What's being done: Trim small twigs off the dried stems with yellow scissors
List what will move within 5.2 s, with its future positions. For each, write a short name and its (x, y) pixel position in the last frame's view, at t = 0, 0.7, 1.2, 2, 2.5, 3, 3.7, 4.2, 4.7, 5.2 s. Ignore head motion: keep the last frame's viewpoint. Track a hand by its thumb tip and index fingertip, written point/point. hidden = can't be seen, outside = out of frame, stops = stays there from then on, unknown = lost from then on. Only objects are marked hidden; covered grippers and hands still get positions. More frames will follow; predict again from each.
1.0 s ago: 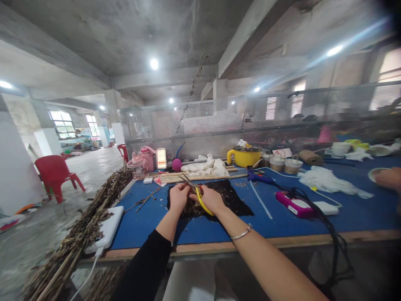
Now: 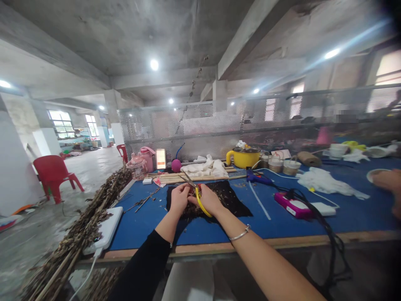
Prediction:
yellow-handled scissors: (197, 195) (197, 195) (197, 196) (196, 197) (198, 195) (197, 196) (197, 196) (205, 191) stops
dried stem with twigs: (145, 201) (145, 201) (145, 201) (145, 201) (145, 201) (145, 201) (145, 201) (145, 201) (149, 198) (152, 195)
left hand: (190, 187)/(193, 186) (189, 185)/(192, 186) (188, 186)/(191, 186) (186, 185)/(188, 189) (186, 185)/(189, 187) (186, 188)/(190, 188) (185, 185)/(189, 190) (186, 187)/(184, 187) (146, 195)/(144, 195) (149, 196)/(149, 197)
right hand: (190, 199)/(199, 191) (190, 196)/(198, 195) (190, 199)/(199, 193) (189, 198)/(198, 196) (191, 196)/(201, 193) (191, 200)/(199, 193) (190, 200)/(199, 194) (197, 190)/(203, 192) (201, 184)/(204, 189) (199, 187)/(204, 192)

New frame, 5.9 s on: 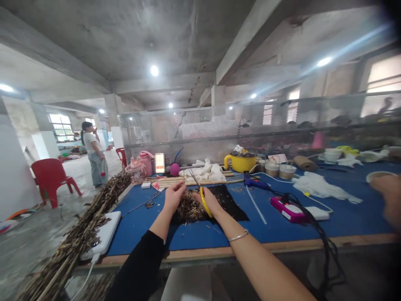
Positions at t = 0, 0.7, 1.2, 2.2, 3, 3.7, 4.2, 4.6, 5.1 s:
dried stem with twigs: (184, 188) (179, 189) (180, 189) (186, 190) (189, 193) stops
left hand: (186, 186)/(185, 182) (178, 188)/(182, 185) (179, 188)/(182, 184) (184, 191)/(188, 187) (190, 192)/(192, 189) stops

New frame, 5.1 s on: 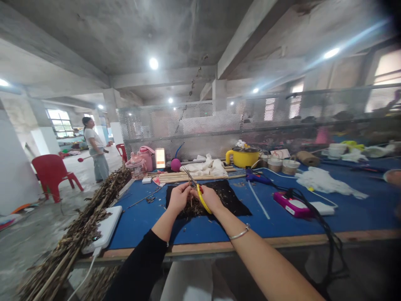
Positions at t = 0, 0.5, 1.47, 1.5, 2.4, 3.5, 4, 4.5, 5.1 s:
left hand: (192, 187)/(194, 183) (192, 188)/(195, 185) (191, 188)/(194, 189) (190, 188)/(194, 188) (190, 188)/(193, 192) (190, 189)/(192, 185) stops

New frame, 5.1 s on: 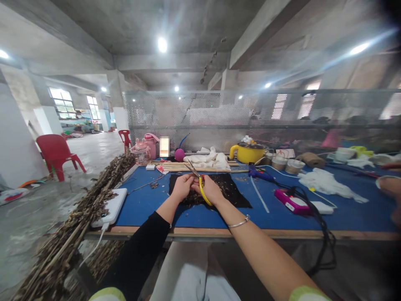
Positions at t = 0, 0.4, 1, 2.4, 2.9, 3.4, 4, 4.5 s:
left hand: (195, 178)/(198, 176) (195, 177)/(198, 179) (194, 177)/(194, 175) (193, 178)/(194, 177) (187, 172)/(188, 171) (192, 175)/(193, 174) (196, 178)/(199, 178) (194, 177)/(195, 177)

